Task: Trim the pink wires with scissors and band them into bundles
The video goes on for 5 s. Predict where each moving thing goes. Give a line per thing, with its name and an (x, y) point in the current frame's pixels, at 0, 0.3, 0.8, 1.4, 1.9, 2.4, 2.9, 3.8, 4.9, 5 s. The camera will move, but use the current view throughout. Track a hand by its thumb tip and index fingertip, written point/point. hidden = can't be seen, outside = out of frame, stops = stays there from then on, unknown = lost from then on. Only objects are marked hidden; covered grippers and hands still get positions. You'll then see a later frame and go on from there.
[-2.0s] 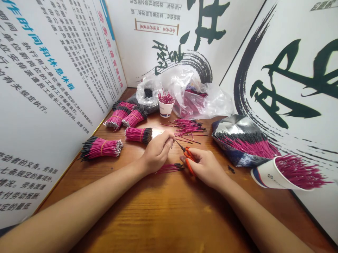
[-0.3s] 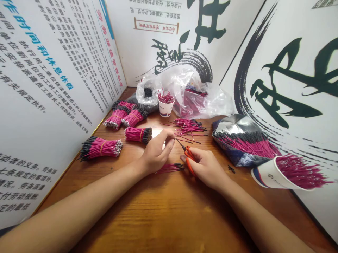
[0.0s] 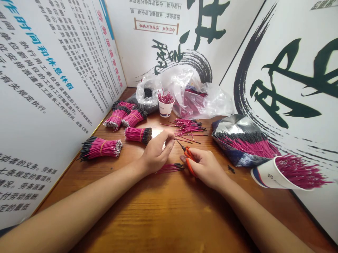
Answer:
orange-handled scissors: (187, 153) (187, 152) (187, 152) (187, 152) (187, 152) (187, 152) (188, 152) (197, 150) stops
pink wire with black tip: (174, 138) (174, 138) (174, 138) (173, 137) (174, 138) (174, 138) (175, 137) (181, 149) (183, 151) (183, 151)
left hand: (173, 141)/(174, 143) (173, 140)/(174, 143) (172, 140)/(174, 143) (172, 140)/(173, 143) (173, 141)/(174, 142) (173, 140)/(175, 142) (173, 140)/(174, 141) (179, 149)/(178, 151) (182, 153)/(180, 154) (182, 152)/(179, 154)
right hand: (181, 157)/(191, 166) (183, 157)/(193, 166) (181, 157)/(192, 166) (182, 157)/(192, 167) (181, 157)/(191, 166) (181, 157)/(192, 166) (183, 156)/(193, 165) (184, 152)/(187, 157) (182, 156)/(186, 156) (183, 155)/(185, 155)

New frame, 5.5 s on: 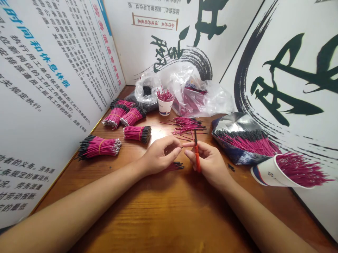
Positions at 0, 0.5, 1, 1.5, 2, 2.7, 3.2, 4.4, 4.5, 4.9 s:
orange-handled scissors: (196, 149) (196, 149) (196, 148) (195, 148) (195, 149) (196, 150) (207, 139) (188, 146) stops
left hand: (181, 149)/(180, 152) (183, 152)/(182, 154) (181, 151)/(182, 155) (180, 150)/(182, 154) (178, 149)/(180, 153) (177, 150)/(181, 152) (178, 157)/(176, 159) (175, 154)/(183, 154) (174, 153)/(183, 150) (178, 151)/(176, 154)
right hand: (182, 152)/(182, 149) (181, 154)/(184, 152) (182, 151)/(185, 151) (182, 152)/(185, 152) (182, 152)/(185, 153) (183, 151)/(182, 150) (196, 140)/(197, 140) (188, 154)/(188, 155) stops

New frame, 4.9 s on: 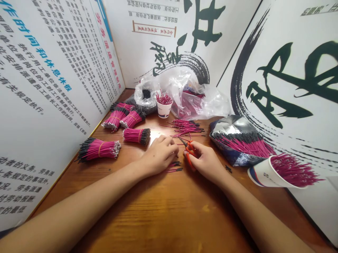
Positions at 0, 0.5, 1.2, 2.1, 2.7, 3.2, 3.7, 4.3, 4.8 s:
orange-handled scissors: (188, 148) (191, 143) (183, 152) (183, 152) (182, 152) (183, 152) stops
pink wire with black tip: (178, 143) (176, 144) (169, 138) stops
left hand: (177, 153)/(175, 156) (174, 145)/(175, 149) (169, 140)/(170, 142) (169, 140)/(169, 142) (169, 140)/(170, 142) (168, 142)/(170, 142) (168, 141)/(170, 142) (169, 141)/(171, 142) (170, 141)/(172, 144)
right hand: (186, 154)/(188, 156) (188, 149)/(189, 151) (180, 158)/(188, 166) (179, 158)/(189, 166) (179, 158)/(189, 166) (180, 157)/(188, 166) (180, 157)/(188, 166) (180, 155)/(188, 164) (180, 155)/(188, 163)

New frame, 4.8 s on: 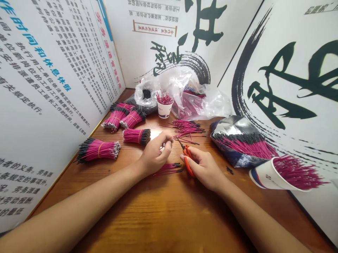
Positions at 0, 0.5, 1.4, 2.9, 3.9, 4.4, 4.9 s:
orange-handled scissors: (185, 151) (183, 153) (183, 153) (183, 153) (193, 153) (185, 152) (185, 152)
pink wire with black tip: (172, 140) (170, 139) (170, 139) (170, 140) (180, 150) (167, 141) (167, 141)
left hand: (170, 142)/(172, 145) (169, 140)/(171, 144) (169, 140)/(171, 143) (169, 140)/(172, 143) (178, 150)/(180, 152) (170, 140)/(170, 142) (170, 140)/(170, 142)
right hand: (181, 156)/(189, 164) (180, 160)/(188, 168) (180, 159)/(189, 168) (180, 159)/(188, 167) (182, 156)/(186, 158) (182, 159)/(188, 166) (182, 159)/(187, 166)

